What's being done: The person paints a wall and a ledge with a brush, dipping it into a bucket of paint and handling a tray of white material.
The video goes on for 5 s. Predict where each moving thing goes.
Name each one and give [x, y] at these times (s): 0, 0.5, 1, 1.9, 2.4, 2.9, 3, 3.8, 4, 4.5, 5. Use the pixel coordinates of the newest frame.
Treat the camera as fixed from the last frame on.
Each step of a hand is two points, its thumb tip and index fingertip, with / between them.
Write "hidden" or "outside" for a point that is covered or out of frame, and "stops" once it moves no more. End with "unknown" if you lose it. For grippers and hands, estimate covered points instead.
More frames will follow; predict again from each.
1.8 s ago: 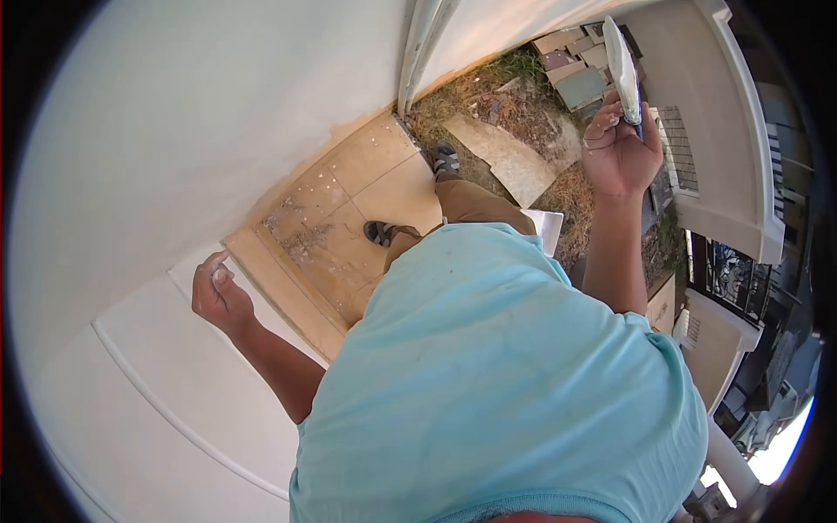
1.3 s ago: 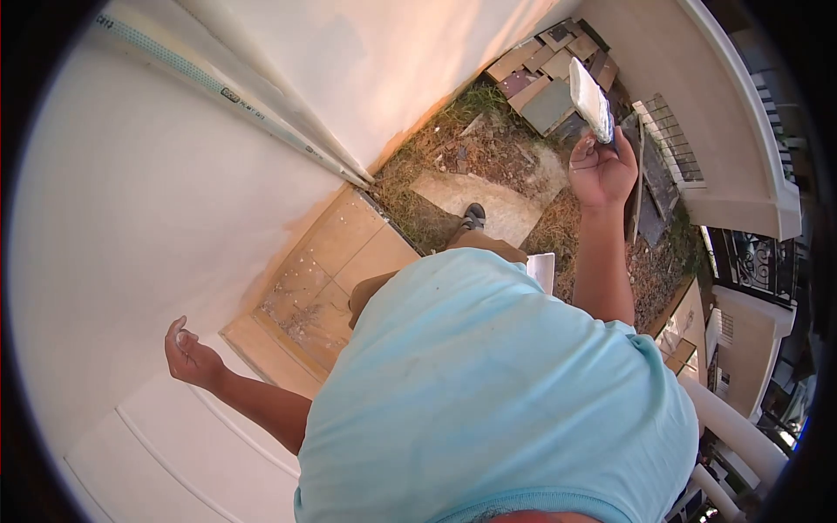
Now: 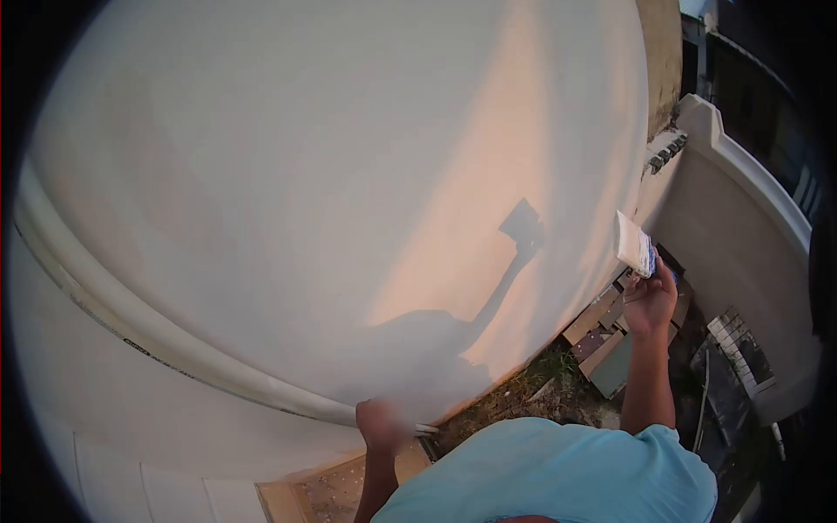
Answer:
blue-handled paintbrush: [646, 256] [620, 59] outside hidden hidden hidden hidden hidden hidden hidden hidden
left hand: [403, 413]/[398, 412] [452, 239]/[399, 208] [450, 174]/[405, 121] unknown
right hand: [661, 260]/[649, 243] [654, 66]/[636, 55] unknown

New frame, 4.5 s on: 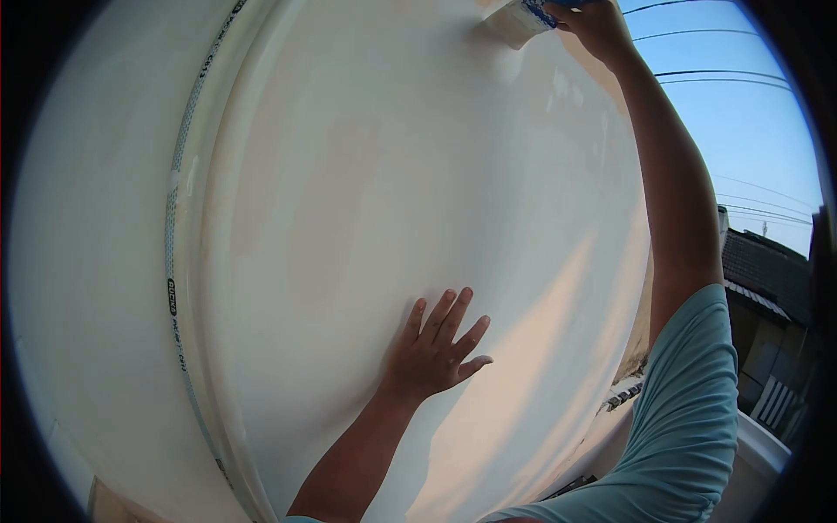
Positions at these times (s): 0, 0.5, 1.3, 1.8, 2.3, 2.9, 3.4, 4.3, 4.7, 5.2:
blue-handled paintbrush: [535, 12] [523, 12] outside hidden hidden [516, 24] [501, 17] [623, 296] [628, 470] outside
left hand: [489, 359]/[488, 313] [485, 357]/[490, 310] [474, 254]/[472, 177] [394, 70]/outside unknown
right hand: [548, 4]/[551, 2] [536, 14]/[537, 10] outside outside unknown

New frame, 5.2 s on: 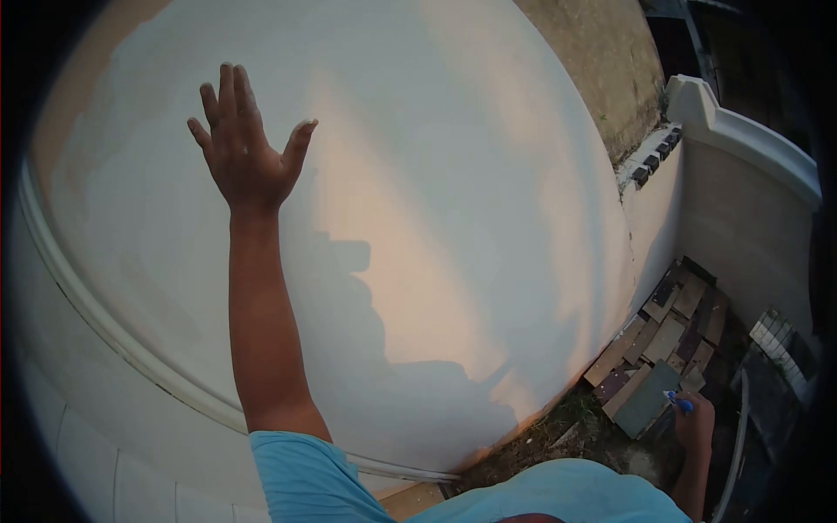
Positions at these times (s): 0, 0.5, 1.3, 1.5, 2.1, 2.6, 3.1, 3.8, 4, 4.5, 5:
blue-handled paintbrush: [677, 400] [663, 401] [691, 415] [693, 416] [701, 420] [645, 379] [517, 435] [508, 421] [512, 412] [513, 412] [539, 405]
left hand: [313, 123]/[239, 74] [346, 134]/[296, 83] [444, 160]/[409, 114] [494, 254]/[486, 211] [476, 502]/[461, 501] [434, 519]/outside outside outside outside outside outside
right hand: [677, 411]/[681, 399] [667, 410]/[666, 401] [692, 424]/[693, 414] [693, 423]/[695, 414] [702, 423]/[704, 415] [645, 385]/[644, 376] [520, 436]/[516, 429] [511, 422]/[505, 421] [516, 413]/[510, 411] [517, 414]/[511, 411] [540, 406]/[535, 404]

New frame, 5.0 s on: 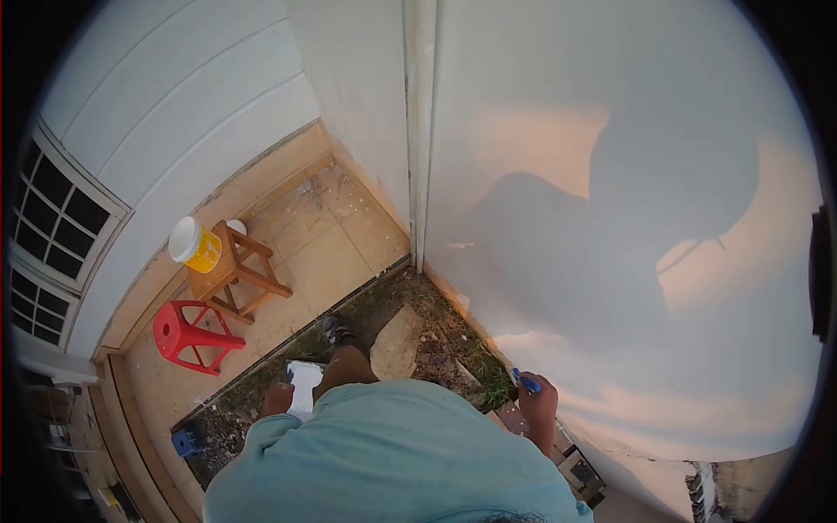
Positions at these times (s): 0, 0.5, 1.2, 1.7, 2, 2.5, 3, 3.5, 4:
blue-handled paintbrush: [522, 379] [400, 264] [276, 170] [276, 124] [241, 120] [174, 185] [174, 227] [182, 237] [178, 221]
left hand: [294, 388]/[289, 389] [281, 365]/[274, 364] [233, 344]/[227, 350] [224, 317]/[221, 328] [211, 315]/[211, 329] [224, 357]/[235, 366] [187, 350]/[193, 363] [202, 359]/[214, 375] [201, 340]/[209, 354]
right hand: [521, 381]/[523, 374] [403, 267]/[402, 261] [278, 171]/[276, 165] [278, 123]/[278, 120] [239, 118]/[241, 115] [173, 181]/[174, 180] [177, 227]/[175, 223] [183, 239]/[181, 235] [178, 219]/[179, 215]

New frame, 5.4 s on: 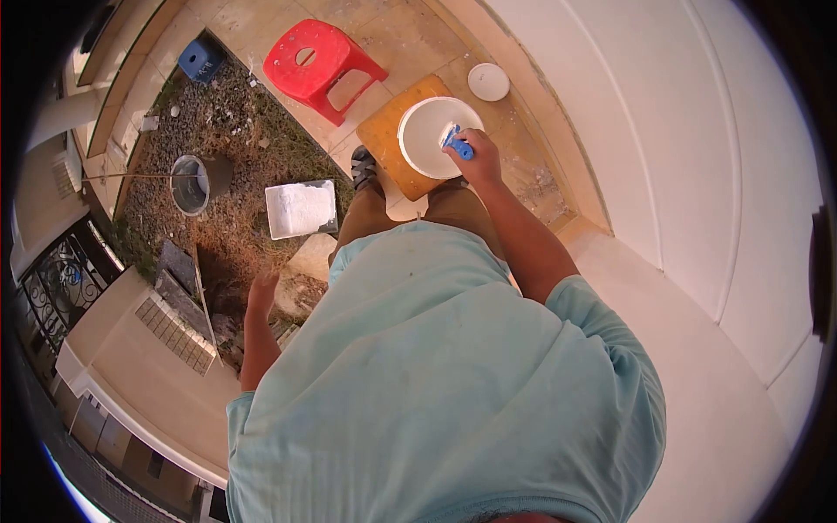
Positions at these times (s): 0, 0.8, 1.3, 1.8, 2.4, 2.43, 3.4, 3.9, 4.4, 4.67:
blue-handled paintbrush: [454, 141] [479, 144] [475, 169] [469, 142] [504, 166] [505, 166] [505, 168] [459, 133] [442, 130] [459, 134]
left hand: [277, 272]/[269, 266] [289, 253]/[284, 249] [292, 260]/[287, 253] [302, 262]/[297, 258] [289, 240]/[287, 236] [289, 238]/[287, 234] [305, 268]/[300, 265] [267, 256]/[261, 250] [264, 302]/[260, 299] [258, 279]/[254, 276]
right hand: [448, 148]/[461, 137] [490, 151]/[491, 142] [486, 183]/[476, 180] [472, 155]/[469, 145] [512, 170]/[519, 164] [513, 170]/[519, 165] [522, 180]/[506, 172] [464, 135]/[467, 128] [439, 129]/[443, 122] [459, 136]/[463, 131]

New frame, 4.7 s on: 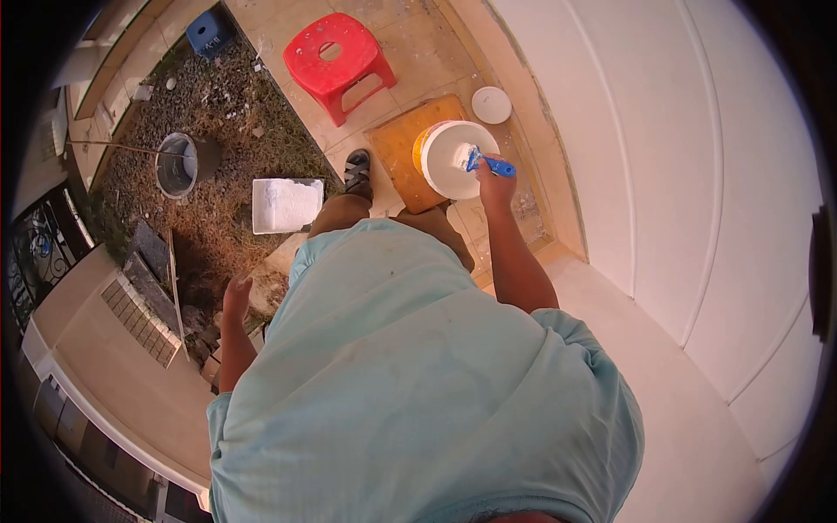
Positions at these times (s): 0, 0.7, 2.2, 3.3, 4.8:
blue-handled paintbrush: [477, 160] [493, 170] [498, 192] [465, 443] [283, 473]
left hand: [250, 276]/[244, 272] [262, 288]/[257, 282] [286, 310]/[278, 302] [328, 124]/[323, 119] [473, 364]/[479, 354]
right hand: [478, 161]/[481, 157] [505, 174]/[508, 168] [513, 199]/[509, 191] [455, 452]/[460, 441] [276, 472]/[286, 473]

